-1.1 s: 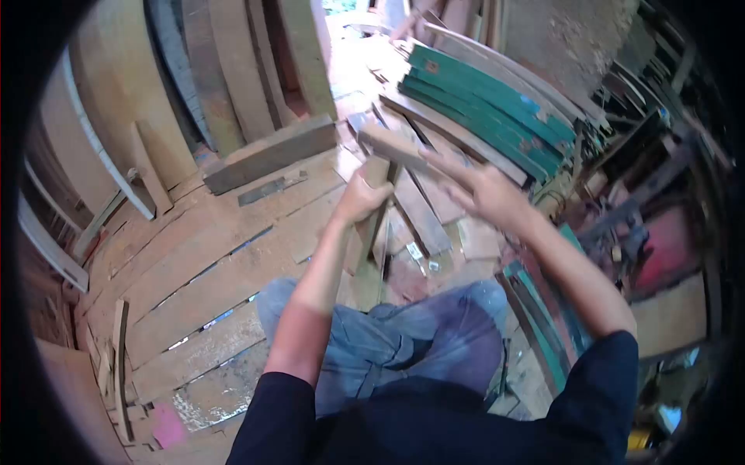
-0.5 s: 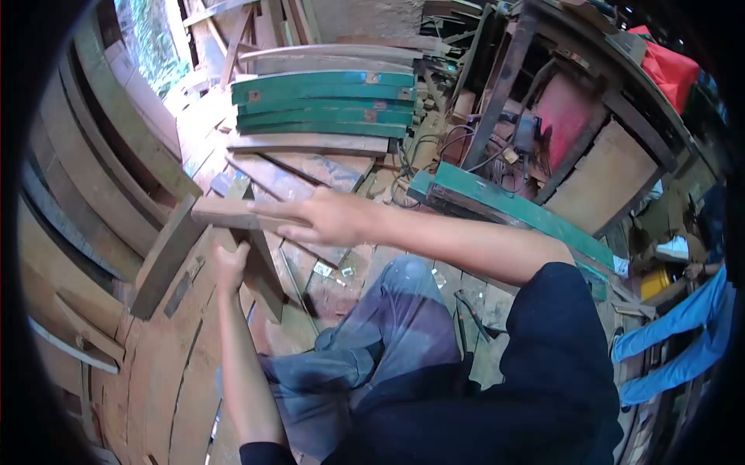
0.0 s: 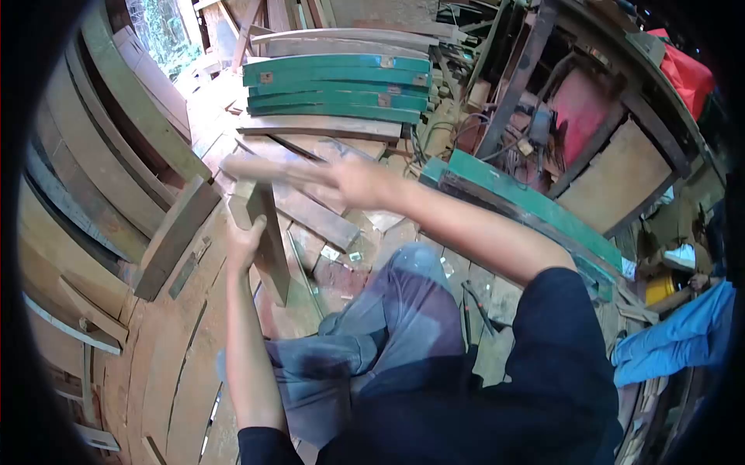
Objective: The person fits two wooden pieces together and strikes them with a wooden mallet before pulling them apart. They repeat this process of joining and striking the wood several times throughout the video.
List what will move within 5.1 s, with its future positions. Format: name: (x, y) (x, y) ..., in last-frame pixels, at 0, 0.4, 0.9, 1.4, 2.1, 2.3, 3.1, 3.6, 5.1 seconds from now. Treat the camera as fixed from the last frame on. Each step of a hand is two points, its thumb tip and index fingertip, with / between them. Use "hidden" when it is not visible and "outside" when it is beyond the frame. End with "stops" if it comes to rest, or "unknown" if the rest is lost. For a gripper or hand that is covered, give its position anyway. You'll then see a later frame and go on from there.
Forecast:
wide wooden board: (265, 242) (263, 242) (261, 232) (255, 245) (229, 256) (201, 276) (204, 306) (209, 296) (226, 284)
narrow wooden sanding stick: (309, 174) (288, 183) (299, 149) (269, 180) (341, 234) (362, 258) (364, 285) (296, 294) (300, 299)
left hand: (262, 217)/(253, 202) (253, 223)/(241, 212) (255, 211)/(242, 199) (261, 213)/(255, 193) (220, 244)/(212, 231) (175, 266)/(161, 243) (143, 294)/(139, 281) (164, 274)/(160, 257) (178, 249)/(172, 240)
right hand: (310, 194)/(284, 164) (302, 204)/(273, 177) (299, 166)/(273, 140) (281, 194)/(247, 170) (341, 237)/(333, 212) (359, 263)/(353, 241) (359, 287)/(355, 262) (286, 293)/(285, 268) (281, 291)/(279, 270)

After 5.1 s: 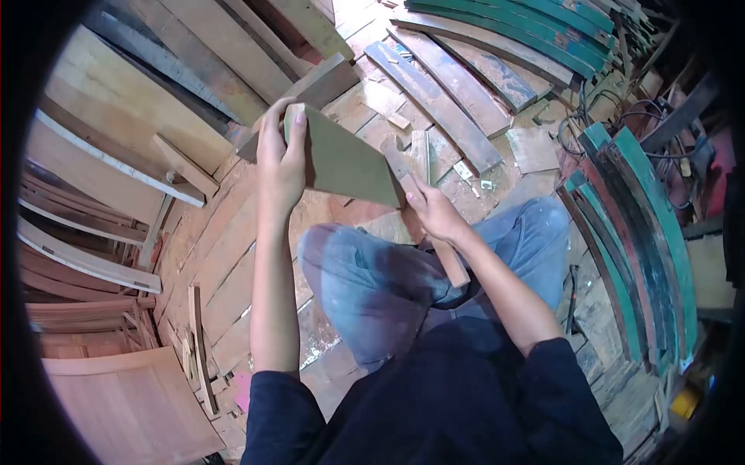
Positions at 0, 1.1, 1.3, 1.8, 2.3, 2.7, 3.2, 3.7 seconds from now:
wide wooden board: (347, 163) (352, 169) (353, 168) (349, 168) (341, 165) (328, 159) (323, 179) (315, 185)
narrow wooden sanding stick: (421, 207) (435, 216) (418, 192) (452, 219) (450, 204) (480, 220) (418, 200) (398, 165)
left hand: (298, 110)/(293, 100) (313, 129)/(301, 108) (320, 131)/(317, 107) (318, 148)/(313, 116) (341, 133)/(335, 98) (286, 126)/(282, 109) (242, 155)/(249, 144) (234, 164)/(242, 154)
right hand: (405, 191)/(410, 167) (417, 192)/(421, 161) (424, 207)/(427, 176) (439, 210)/(441, 187) (435, 193)/(432, 176) (466, 200)/(466, 183) (405, 201)/(396, 177) (394, 165)/(388, 136)

